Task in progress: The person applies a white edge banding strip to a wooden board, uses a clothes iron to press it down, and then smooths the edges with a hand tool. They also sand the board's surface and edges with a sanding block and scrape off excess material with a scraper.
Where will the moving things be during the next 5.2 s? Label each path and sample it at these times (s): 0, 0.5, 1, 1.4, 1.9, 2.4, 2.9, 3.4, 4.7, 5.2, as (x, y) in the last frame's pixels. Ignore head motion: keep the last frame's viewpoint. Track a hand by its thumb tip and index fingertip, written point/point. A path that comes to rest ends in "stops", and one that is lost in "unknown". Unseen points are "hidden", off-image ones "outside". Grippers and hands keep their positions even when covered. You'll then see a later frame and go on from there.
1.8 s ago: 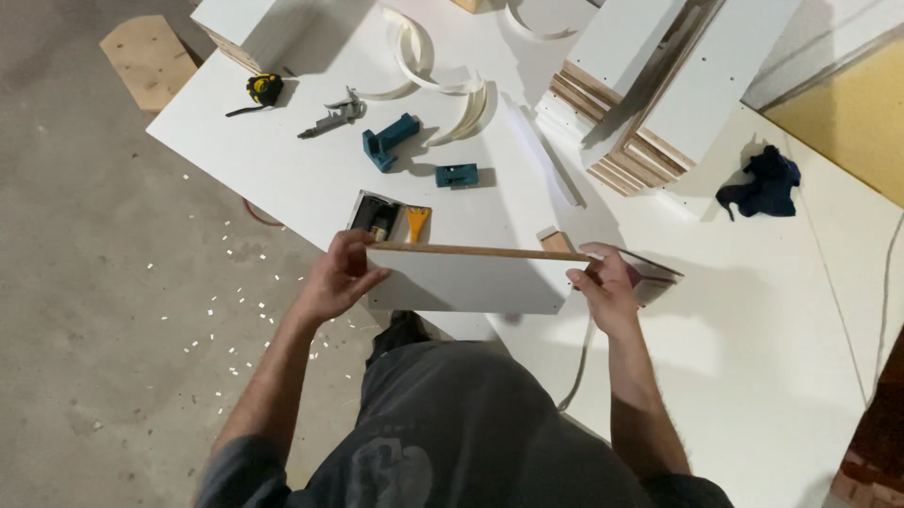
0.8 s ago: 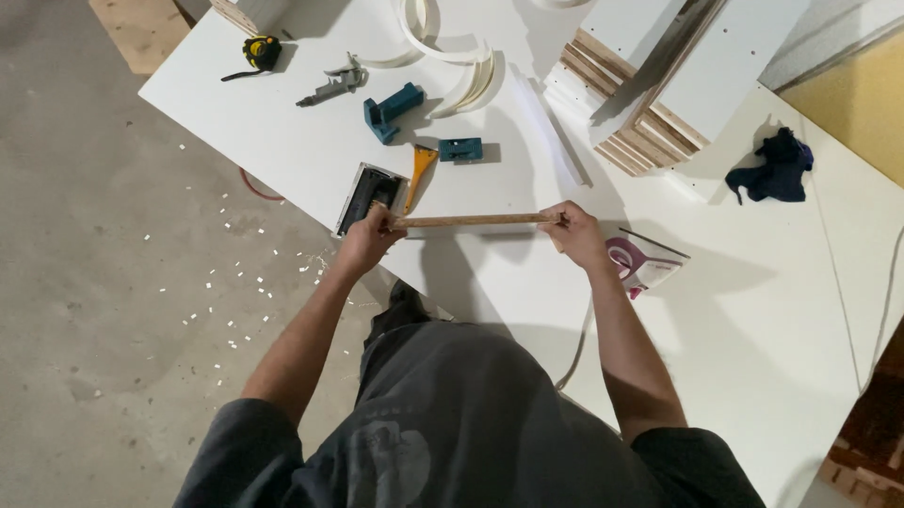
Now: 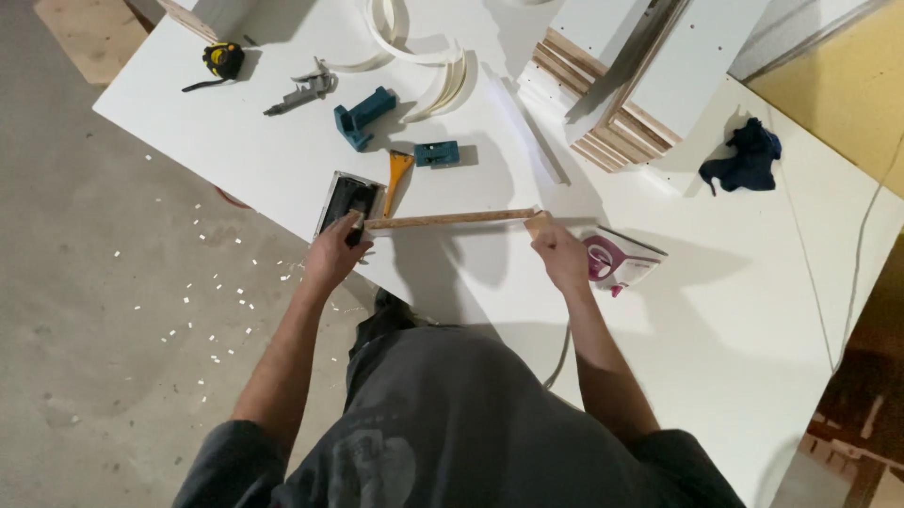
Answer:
white edge banding strip: (398, 54) (398, 54) (385, 41) (405, 4) (410, 259) (458, 243) (456, 226) (451, 226) (456, 221) (477, 200)
left hand: (370, 245)/(360, 218) (442, 267)/(429, 215) (327, 259)/(328, 256) (304, 246)/(303, 238) (366, 280)/(367, 282) (374, 248)/(373, 235) (377, 228)/(368, 222) (374, 227)/(368, 221) (409, 177)/(404, 163) (523, 134)/(528, 131)
right hand: (532, 241)/(539, 237) (443, 251)/(417, 238) (428, 73)/(422, 60) (424, 60)/(423, 65) (460, 266)/(458, 263) (534, 243)/(537, 243) (531, 214)/(532, 210) stops

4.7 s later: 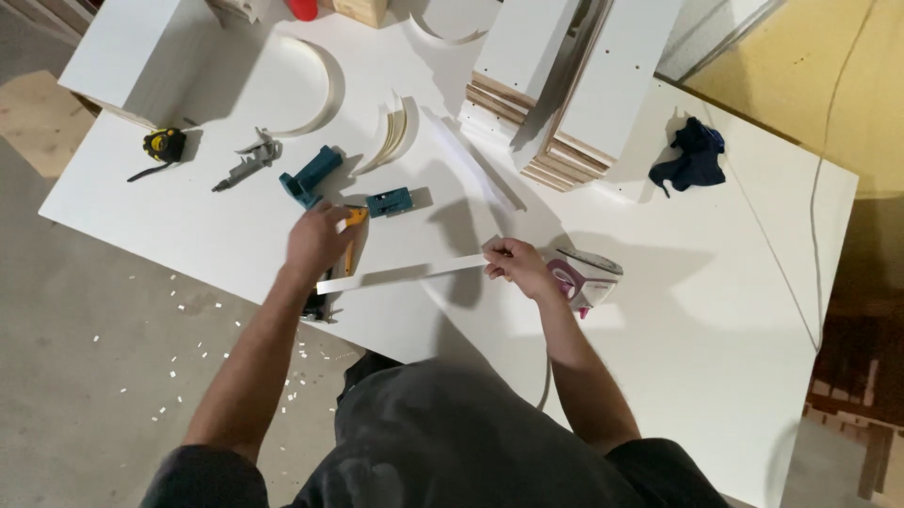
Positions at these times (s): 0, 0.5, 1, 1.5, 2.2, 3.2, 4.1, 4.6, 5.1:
white edge banding strip: (405, 271) (417, 261) (407, 262) (421, 259) (425, 256) (423, 260) (420, 261) (416, 260) (400, 261)
long white paper strip: (468, 161) (467, 170) (424, 212) (422, 255) (421, 248) (426, 262) (425, 260) (422, 259) (433, 260)
left hand: (358, 230)/(351, 217) (472, 164)/(477, 160) (402, 218)/(406, 217) (410, 269)/(414, 244) (414, 265)/(410, 228) (423, 271)/(434, 266) (390, 278)/(401, 270) (383, 283)/(391, 273) (430, 270)/(432, 269)
right hand: (487, 253)/(487, 250) (484, 252)/(485, 248) (487, 249)/(486, 246) (487, 248)/(487, 243) (485, 251)/(486, 246) (501, 248)/(498, 245) (489, 262)/(488, 256) (489, 261)/(490, 256) (525, 285)/(526, 284)

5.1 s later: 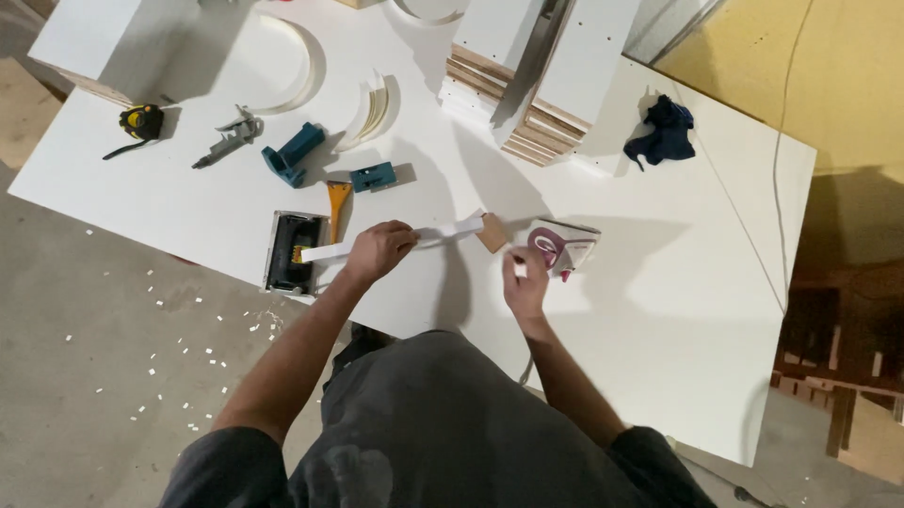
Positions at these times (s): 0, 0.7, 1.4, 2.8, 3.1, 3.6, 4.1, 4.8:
white laminated wooden board: (421, 243) (421, 243) (421, 243) (349, 258) (380, 256) (392, 253) (390, 254) (369, 256)
white edge banding strip: (384, 241) (391, 238) (342, 250) (325, 256) (372, 248) stops
purple and white clothes iron: (562, 247) (564, 247) (490, 238) (353, 248) (422, 238) (492, 230) (455, 236) (387, 246)
left hand: (414, 243)/(417, 241) (411, 240)/(412, 238) (415, 244)/(416, 240) (335, 252)/(293, 246) (342, 252)/(294, 249) (347, 253)/(298, 251) (345, 251)/(299, 252) (338, 268)/(328, 266)
right hand: (507, 253)/(508, 251) (548, 266)/(565, 265) (481, 223)/(511, 214) (350, 239)/(385, 224) (417, 231)/(453, 218) (486, 222)/(516, 211) (447, 224)/(476, 216) (379, 232)/(410, 221)

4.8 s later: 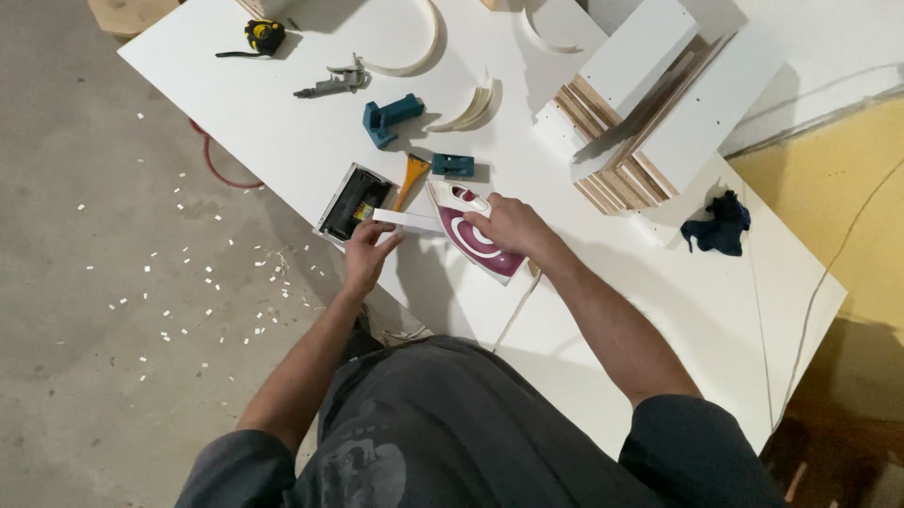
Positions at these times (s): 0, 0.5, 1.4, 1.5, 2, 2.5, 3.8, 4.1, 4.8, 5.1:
white laminated wooden board: (434, 234) (419, 232) (417, 233) (416, 233) (415, 233) hidden hidden hidden (390, 232) (402, 237)
long white paper strip: (428, 226) (428, 226) (514, 240) (515, 239) (401, 221) (515, 239) (518, 239) (507, 239) (392, 222) (403, 228)
purple and white clothes iron: (476, 230) (451, 225) (391, 216) (389, 216) (445, 225) (395, 218) (398, 220) (376, 216) (429, 224) (442, 230)
left hand: (401, 234)/(390, 229) (411, 232)/(402, 233) (362, 228)/(370, 221) (366, 233)/(372, 220) (383, 225)/(381, 216) (382, 226)/(380, 217) (380, 229)/(379, 217) (382, 227)/(380, 221) (374, 223)/(376, 228) (388, 225)/(389, 234)
right hand: (467, 214)/(492, 215) (441, 207)/(468, 208) (375, 201)/(408, 200) (373, 203)/(407, 201) (435, 210)/(465, 208) (383, 202)/(413, 199) (387, 205)/(415, 203) (361, 204)/(391, 202) (418, 210)/(446, 207) (428, 216)/(457, 213)

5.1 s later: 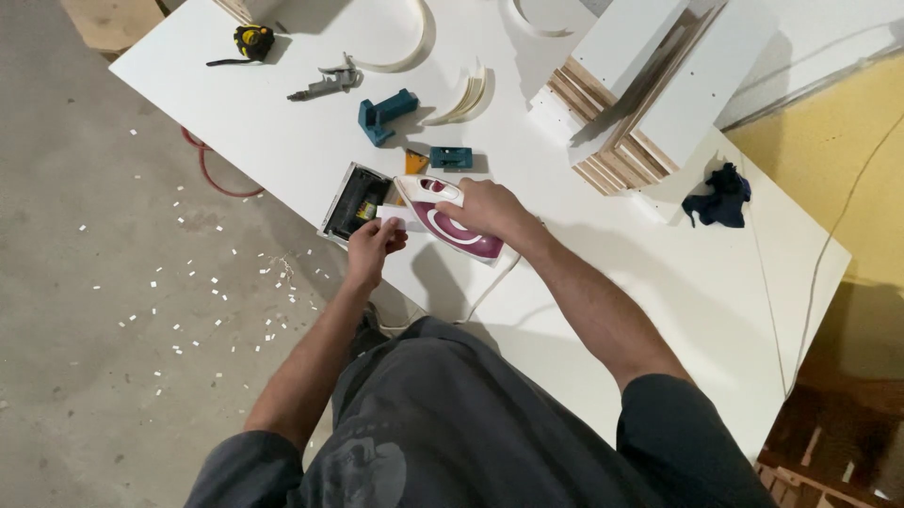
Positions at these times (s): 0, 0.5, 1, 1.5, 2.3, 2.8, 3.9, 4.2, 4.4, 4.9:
white laminated wooden board: (410, 229) (455, 234) (460, 234) (457, 231) (450, 231) (414, 229) (398, 230) (394, 230) (436, 231) (477, 227)
long white paper strip: (410, 220) (462, 226) (482, 227) (480, 226) (450, 224) (408, 219) (391, 220) (393, 221) (427, 222) (499, 148)
purple and white clothes iron: (451, 217) (513, 223) (570, 232) (550, 229) (508, 224) (452, 220) (420, 214) (421, 216) (477, 219) (624, 258)
left hand: (395, 218)/(396, 227) (447, 219)/(444, 233) (450, 219)/(443, 234) (451, 219)/(444, 235) (436, 228)/(431, 231) (395, 223)/(394, 226) (364, 227)/(375, 216) (368, 228)/(375, 218) (379, 221)/(374, 224) (481, 111)/(473, 115)
right hand: (436, 205)/(464, 200) (508, 213)/(529, 209) (568, 224)/(588, 222) (548, 222)/(570, 219) (503, 216)/(524, 211) (439, 207)/(465, 203) (408, 203)/(436, 196) (406, 204)/(435, 200) (465, 209)/(494, 212) (621, 277)/(643, 278)

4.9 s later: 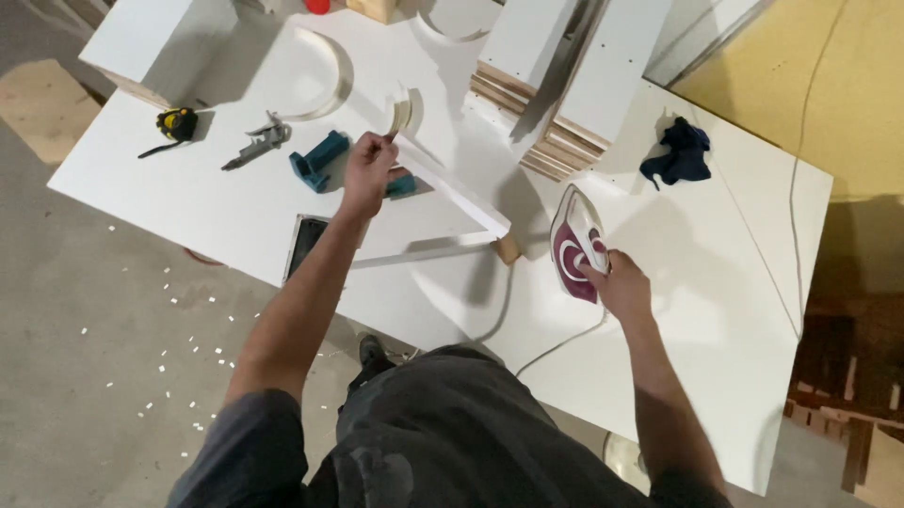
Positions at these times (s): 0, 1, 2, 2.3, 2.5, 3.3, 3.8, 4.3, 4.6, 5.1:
white laminated wooden board: (421, 254) (408, 256) (409, 253) (403, 253) (365, 258) (390, 254) (410, 254) (405, 254) (366, 259) (420, 244)
white edge banding strip: (421, 246) (421, 246) (400, 250) (387, 250) (343, 255) (365, 254) (400, 250) (393, 250) (347, 255) (399, 241)
long white paper strip: (431, 169) (477, 165) stops
small wooden block: (507, 248) (507, 248) (489, 232) (425, 240) (375, 247) (404, 250) (498, 237) (458, 236) (377, 251) (335, 255)
left hand: (393, 144)/(387, 149) (311, 280)/(311, 259) (354, 267)/(347, 257) stops
right hand: (578, 267)/(603, 262) (519, 294)/(530, 294) (479, 251)/(480, 222) (415, 258)/(415, 230) (365, 264)/(371, 237) (397, 265)/(399, 235) (494, 249)/(502, 225) (452, 252)/(456, 227) (368, 265)/(375, 239) (321, 271)/(329, 240)

